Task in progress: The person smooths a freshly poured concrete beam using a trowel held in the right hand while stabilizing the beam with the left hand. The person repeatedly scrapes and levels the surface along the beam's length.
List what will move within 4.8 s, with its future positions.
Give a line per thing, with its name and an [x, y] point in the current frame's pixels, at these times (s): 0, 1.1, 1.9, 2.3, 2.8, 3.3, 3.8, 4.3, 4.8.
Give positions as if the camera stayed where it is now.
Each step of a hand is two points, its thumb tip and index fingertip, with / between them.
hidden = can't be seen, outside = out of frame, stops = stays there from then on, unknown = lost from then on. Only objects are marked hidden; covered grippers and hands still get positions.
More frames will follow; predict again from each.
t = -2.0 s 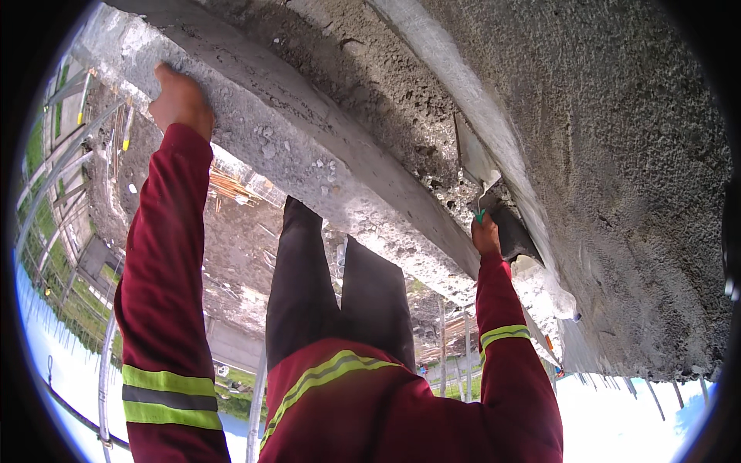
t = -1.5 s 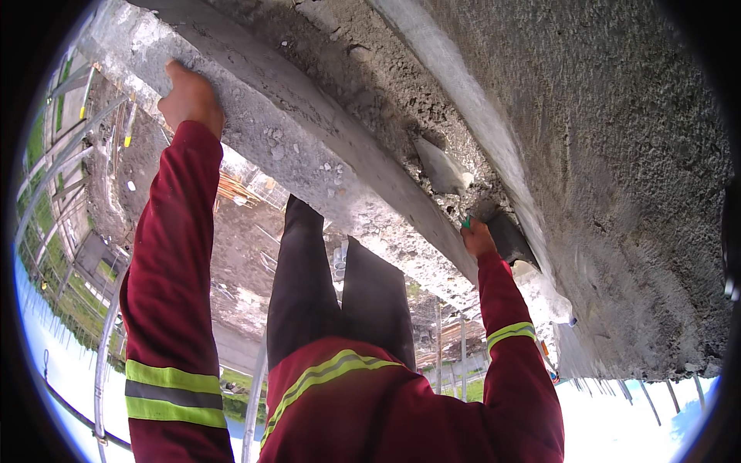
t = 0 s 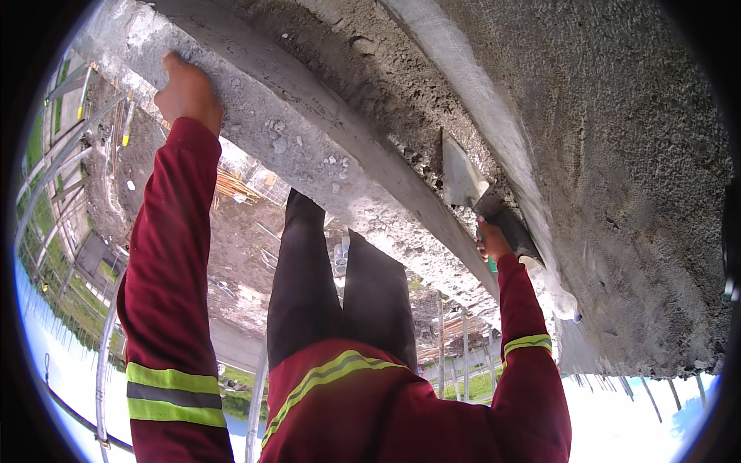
pointed steel trowel with green handle: [464, 185] [449, 156] [470, 189] [456, 157] [457, 33] [480, 18] [436, 30] [428, 39] [428, 30]
left hand: [169, 52]/[178, 89] [174, 51]/[179, 85] [174, 50]/[177, 88] [173, 50]/[175, 90] [172, 51]/[173, 90] [184, 49]/[178, 94] stops
right hand: [476, 211]/[476, 235] [467, 197]/[464, 223] [483, 228]/[488, 246] [461, 201]/[467, 211] [444, 119]/[453, 107] [444, 90]/[451, 84] [428, 78]/[439, 83] [429, 85]/[442, 92] [421, 81]/[428, 97]

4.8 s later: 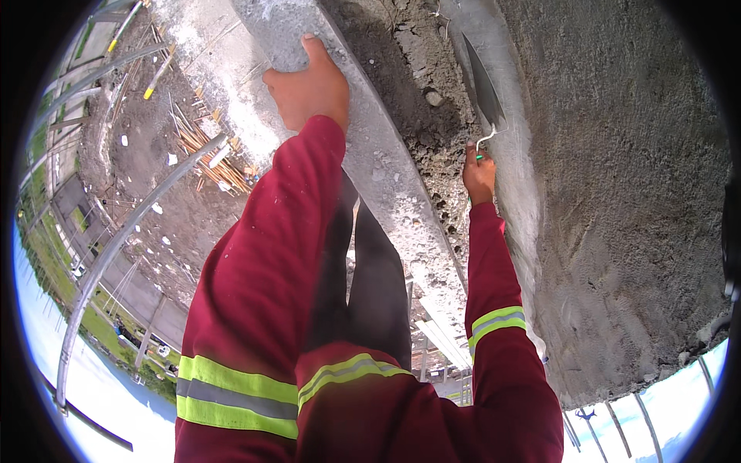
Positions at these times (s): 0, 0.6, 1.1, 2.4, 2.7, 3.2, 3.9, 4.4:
pointed steel trowel with green handle: [487, 102] [514, 138] [474, 103] [477, 131] [537, 150] [512, 144] [492, 117] [410, 98]
right hand: [470, 144]/[468, 157] [472, 146]/[470, 153] [468, 140]/[468, 149] [474, 159]/[476, 170] [485, 157]/[480, 162] [482, 160]/[481, 169] [470, 168]/[473, 182] [431, 166]/[437, 165]

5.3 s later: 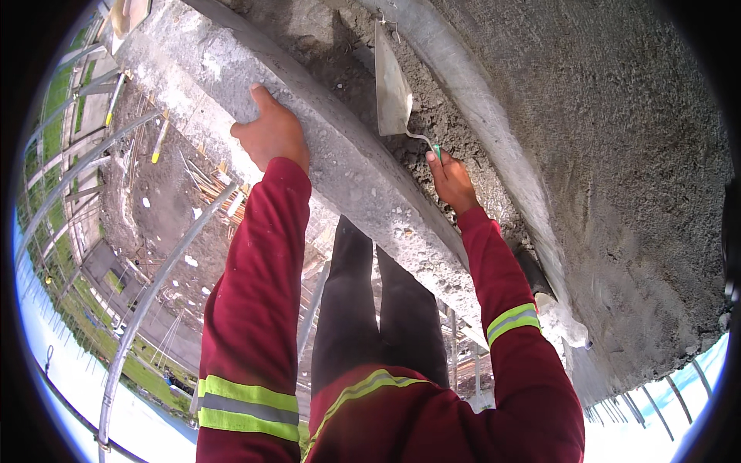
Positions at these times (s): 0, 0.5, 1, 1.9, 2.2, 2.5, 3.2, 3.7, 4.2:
pointed steel trowel with green handle: [395, 100] [377, 100] [413, 132] [434, 163] [454, 147] [462, 153] [474, 172] [461, 220] [511, 235]
left hand: [256, 87]/[243, 129] [261, 87]/[244, 131] [260, 85]/[244, 131] [256, 85]/[244, 128] [256, 86]/[242, 128] [256, 86]/[241, 129] [255, 84]/[243, 126] [244, 86]/[239, 102] [232, 85]/[228, 90]
right hand: [435, 161]/[436, 161] [430, 159]/[433, 163] [447, 176]/[454, 185] [452, 204]/[461, 210] [453, 192]/[459, 201] [459, 203]/[465, 215] [477, 218]/[484, 231] [472, 254]/[478, 262] [508, 272]/[509, 271]

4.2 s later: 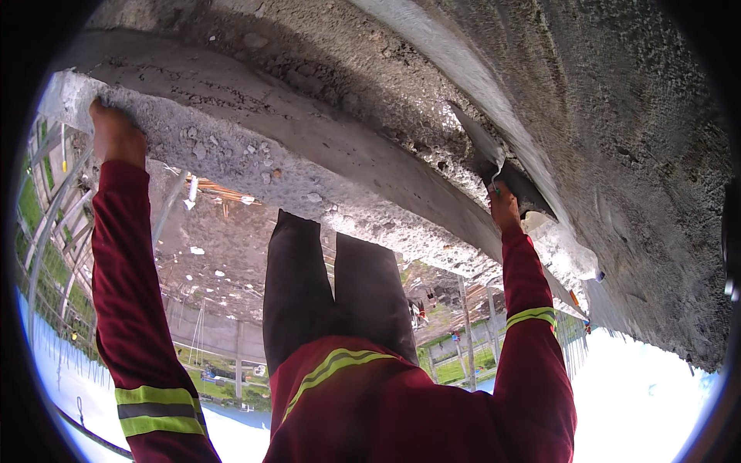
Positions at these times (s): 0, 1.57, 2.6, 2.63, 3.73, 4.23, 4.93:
pointed steel trowel with green handle: [484, 145] [333, 53] hidden hidden [440, 120] [355, 38] [299, 24]
left hand: [96, 104]/[106, 104] [101, 95]/[120, 118] [116, 73]/[123, 101] [115, 76]/[121, 105] [110, 92]/[118, 130] stops
right hand: [489, 190]/[490, 188] [369, 81]/[367, 83] unknown

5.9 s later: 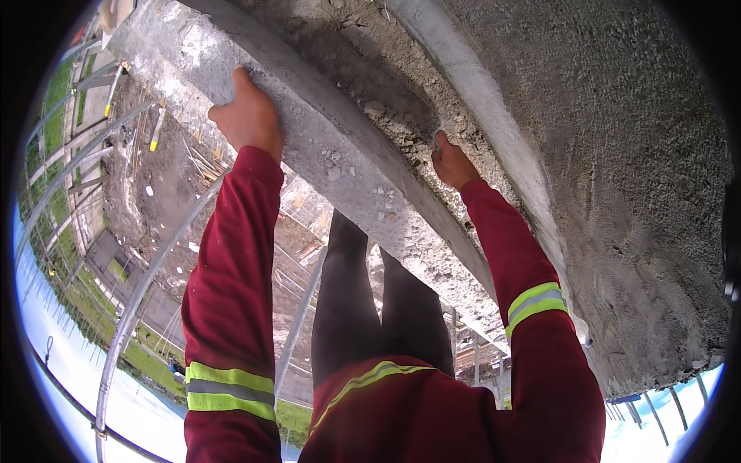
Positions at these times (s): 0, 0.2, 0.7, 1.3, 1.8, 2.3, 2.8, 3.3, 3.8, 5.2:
pointed steel trowel with green handle: [417, 110] [408, 122] [421, 119] [411, 115] [470, 167] [469, 162] [448, 146] [440, 141] [413, 125] [423, 130]
left hand: [242, 69]/[225, 109] [241, 68]/[224, 109] [239, 67]/[226, 106] [238, 65]/[231, 98] [234, 66]/[228, 95] [236, 70]/[235, 91] [235, 70]/[228, 95] [244, 82]/[240, 80] [233, 78]/[228, 82] [242, 69]/[224, 102]
right hand: [438, 158]/[437, 145] [438, 169]/[436, 161] [460, 175]/[454, 162] [449, 167]/[441, 156] [485, 203]/[485, 210] [490, 194]/[492, 209] [464, 185]/[467, 199] [455, 184]/[459, 193] [452, 188]/[453, 182] [454, 161]/[466, 175]

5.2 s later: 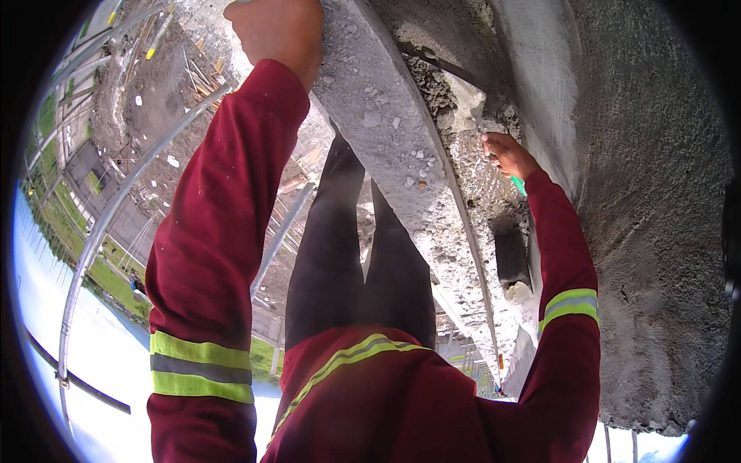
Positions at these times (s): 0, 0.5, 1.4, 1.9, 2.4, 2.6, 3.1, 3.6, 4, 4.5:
pointed steel trowel with green handle: [460, 95] [529, 85] [503, 16] [467, 109] [480, 162] [462, 140] [461, 106] [503, 28] hidden [545, 138]
left hand: outside/[248, 3] outside outside/[259, 9] outside/[243, 11] outside/[248, 6] outside/[249, 4] outside/[250, 9] outside outside outside/[269, 9]
right hand: [483, 138]/[489, 155] [551, 144]/[547, 172] [527, 92]/[529, 84] [484, 177]/[483, 165] [488, 202]/[487, 206] [478, 180]/[479, 184] [483, 151]/[480, 156] [502, 154]/[491, 171] [128, 204]/[138, 172] [521, 228]/[526, 216]

